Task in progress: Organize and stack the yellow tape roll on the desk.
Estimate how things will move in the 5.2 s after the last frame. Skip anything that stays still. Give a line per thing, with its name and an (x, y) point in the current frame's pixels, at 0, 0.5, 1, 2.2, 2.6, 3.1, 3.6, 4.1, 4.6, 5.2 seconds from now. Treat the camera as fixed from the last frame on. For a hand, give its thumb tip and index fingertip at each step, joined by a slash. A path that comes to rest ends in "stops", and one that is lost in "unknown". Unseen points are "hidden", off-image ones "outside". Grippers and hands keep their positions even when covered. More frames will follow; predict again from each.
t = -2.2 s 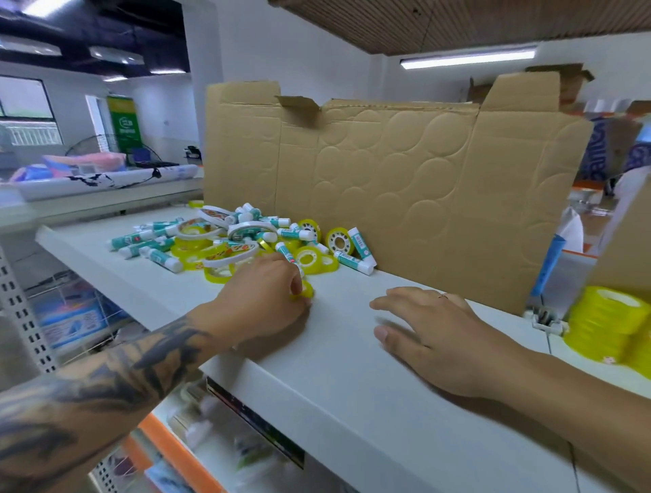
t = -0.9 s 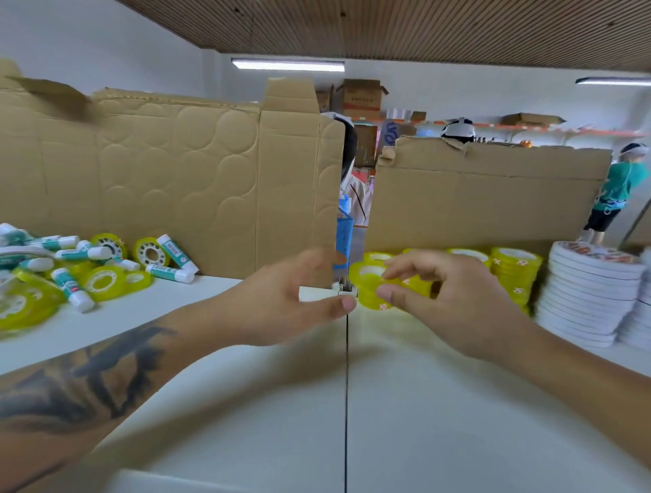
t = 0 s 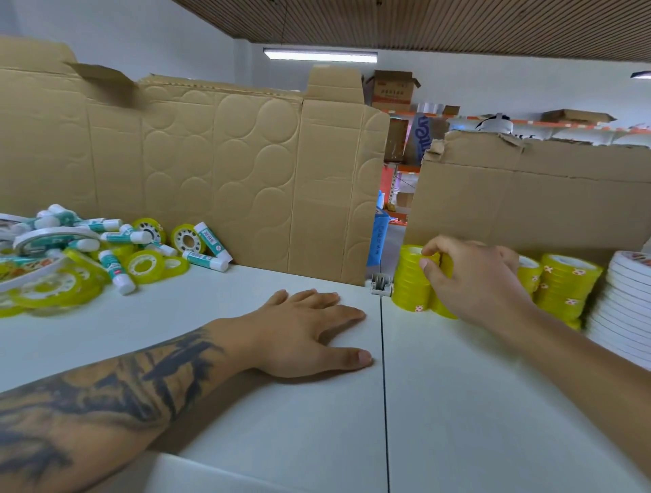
yellow tape roll: (143, 265) (143, 265) (155, 263) (307, 285) (458, 236) (465, 247) (461, 249) stops
green and white glue stick: (116, 271) (116, 271) (116, 271) (116, 271) (116, 271) (116, 271) (116, 271) (116, 271) (130, 290) (481, 288)
left hand: (366, 354)/(365, 309) (293, 292)/(270, 283) (155, 270)/(145, 253) (296, 319)/(304, 251) (398, 350)/(395, 306) (396, 359)/(399, 318) (359, 324)/(355, 295) (138, 291)/(129, 262) (128, 291)/(140, 280) (487, 292)/(468, 263)
right hand: (425, 256)/(426, 256) (365, 287)/(354, 265) (276, 328)/(266, 303) (315, 304)/(317, 287) (458, 245)/(467, 237) (470, 254)/(479, 249) (437, 272)/(434, 256) (226, 338)/(226, 305) (230, 333)/(233, 313) (469, 325)/(492, 301)

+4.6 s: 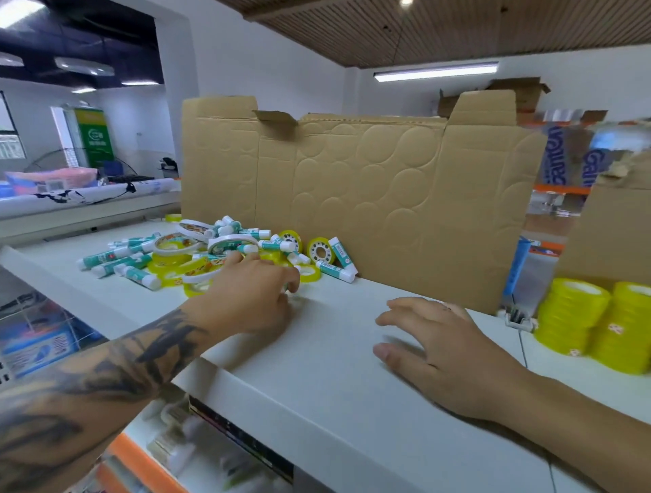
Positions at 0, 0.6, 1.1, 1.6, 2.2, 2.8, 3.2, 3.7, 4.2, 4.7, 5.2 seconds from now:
green and white glue stick: (288, 290) outside hidden hidden hidden outside hidden outside stops
left hand: (286, 291)/(293, 282) outside unknown
right hand: (383, 342)/(374, 323) outside unknown

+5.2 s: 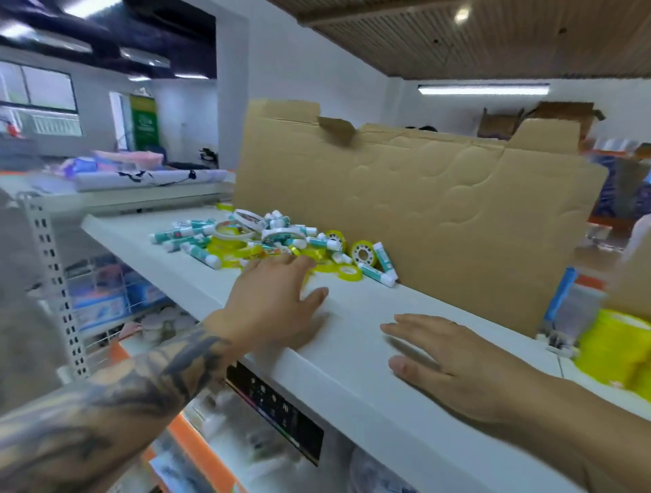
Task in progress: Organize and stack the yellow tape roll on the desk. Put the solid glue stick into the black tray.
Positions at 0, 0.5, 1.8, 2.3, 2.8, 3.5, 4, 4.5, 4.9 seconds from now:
white double-sided tape roll: (297, 268) (274, 253) outside outside outside outside stops
left hand: (327, 288)/(314, 264) (269, 259)/(266, 262) outside outside outside outside (405, 318)/(392, 292) (375, 287)/(380, 286) (393, 282)/(392, 281)
right hand: (396, 359)/(381, 321) (338, 317)/(325, 286) outside outside outside outside (476, 382)/(440, 348) (459, 350)/(434, 339) (462, 356)/(441, 343)

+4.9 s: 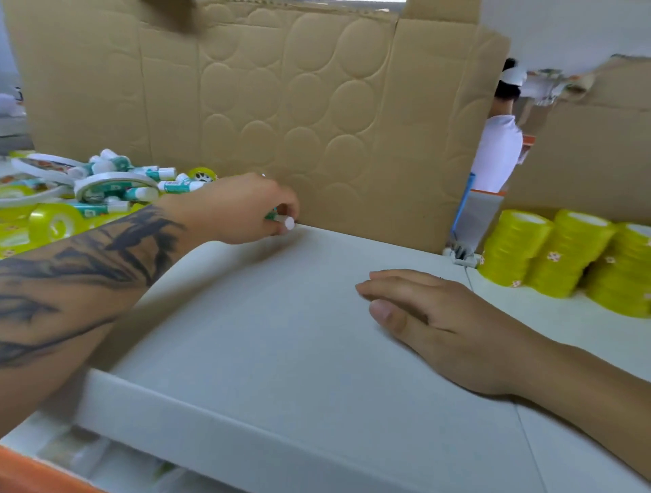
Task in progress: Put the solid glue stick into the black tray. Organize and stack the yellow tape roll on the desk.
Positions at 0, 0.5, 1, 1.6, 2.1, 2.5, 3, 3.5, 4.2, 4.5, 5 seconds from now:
green and white glue stick: (278, 218) (363, 255) (513, 224) outside outside outside outside hidden hidden hidden hidden
green and white glue stick: (267, 195) (267, 195) (267, 195) (267, 195) (267, 195) (267, 195) (267, 195) (267, 195) (267, 195) (287, 218) (286, 215)
left hand: (291, 224)/(290, 223) (377, 223)/(376, 215) (557, 142)/(505, 171) outside outside outside outside outside (421, 308)/(377, 270) (296, 228)/(296, 212) (266, 196)/(271, 212)
right hand: (381, 306)/(355, 290) (393, 270)/(400, 238) (521, 238)/(548, 161) outside outside outside outside outside (518, 370)/(464, 312) (393, 308)/(372, 278) (368, 277)/(357, 252)

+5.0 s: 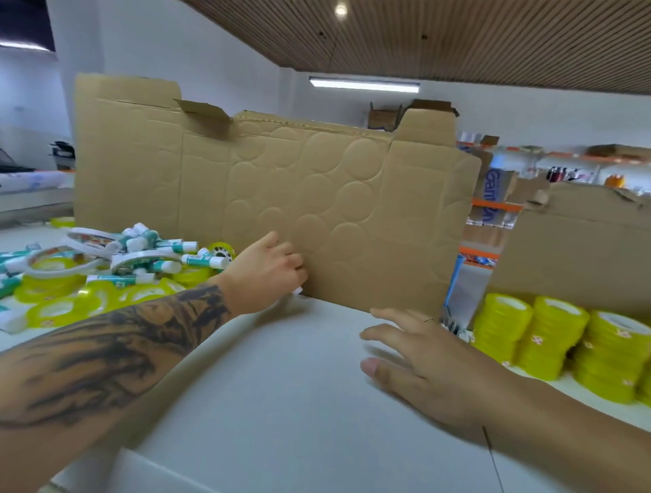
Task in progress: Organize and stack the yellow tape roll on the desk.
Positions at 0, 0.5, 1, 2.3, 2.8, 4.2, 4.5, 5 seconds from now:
green and white glue stick: (293, 285) (399, 293) outside outside outside hidden hidden hidden
yellow tape roll with white hub: (145, 297) (145, 297) (145, 297) (145, 297) (145, 297) (145, 297) (145, 297) (183, 309)
left hand: (278, 273)/(280, 286) (408, 304)/(401, 298) outside outside outside outside/(550, 463) (365, 435)/(344, 419) (191, 330)/(181, 291)
right hand: (367, 360)/(358, 331) (445, 341)/(439, 308) outside outside outside outside (432, 450)/(422, 445) (262, 358)/(264, 360)

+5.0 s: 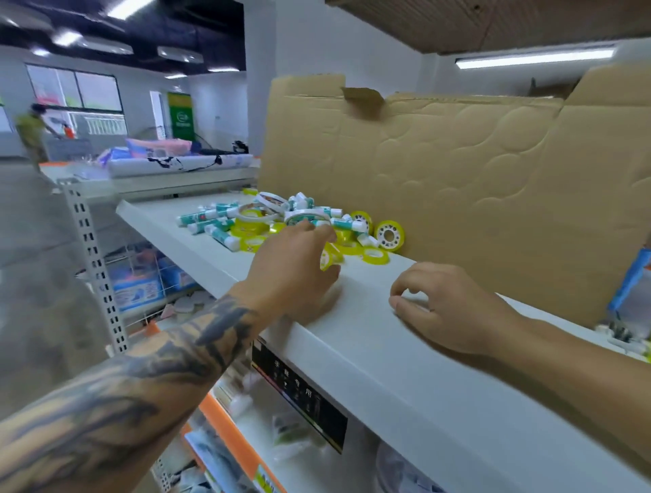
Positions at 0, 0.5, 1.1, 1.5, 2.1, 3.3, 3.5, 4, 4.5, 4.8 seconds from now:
yellow tape roll with white hub: (328, 257) (321, 257) (355, 255) (518, 296) outside outside outside hidden hidden hidden
yellow tape roll: hidden hidden hidden (306, 246) (306, 246) (306, 246) (306, 246) (318, 254) (331, 262) (331, 260)
left hand: (338, 267)/(333, 237) (332, 267)/(329, 217) (353, 276)/(357, 218) (502, 323)/(508, 230) outside outside outside/(626, 316) (369, 259)/(366, 235) (329, 247)/(330, 235) (323, 251)/(328, 242)
right hand: (395, 294)/(393, 301) (375, 284)/(374, 285) (376, 266)/(371, 232) (547, 317)/(533, 300) outside outside outside (430, 286)/(428, 269) (347, 252)/(349, 242) (348, 250)/(353, 239)

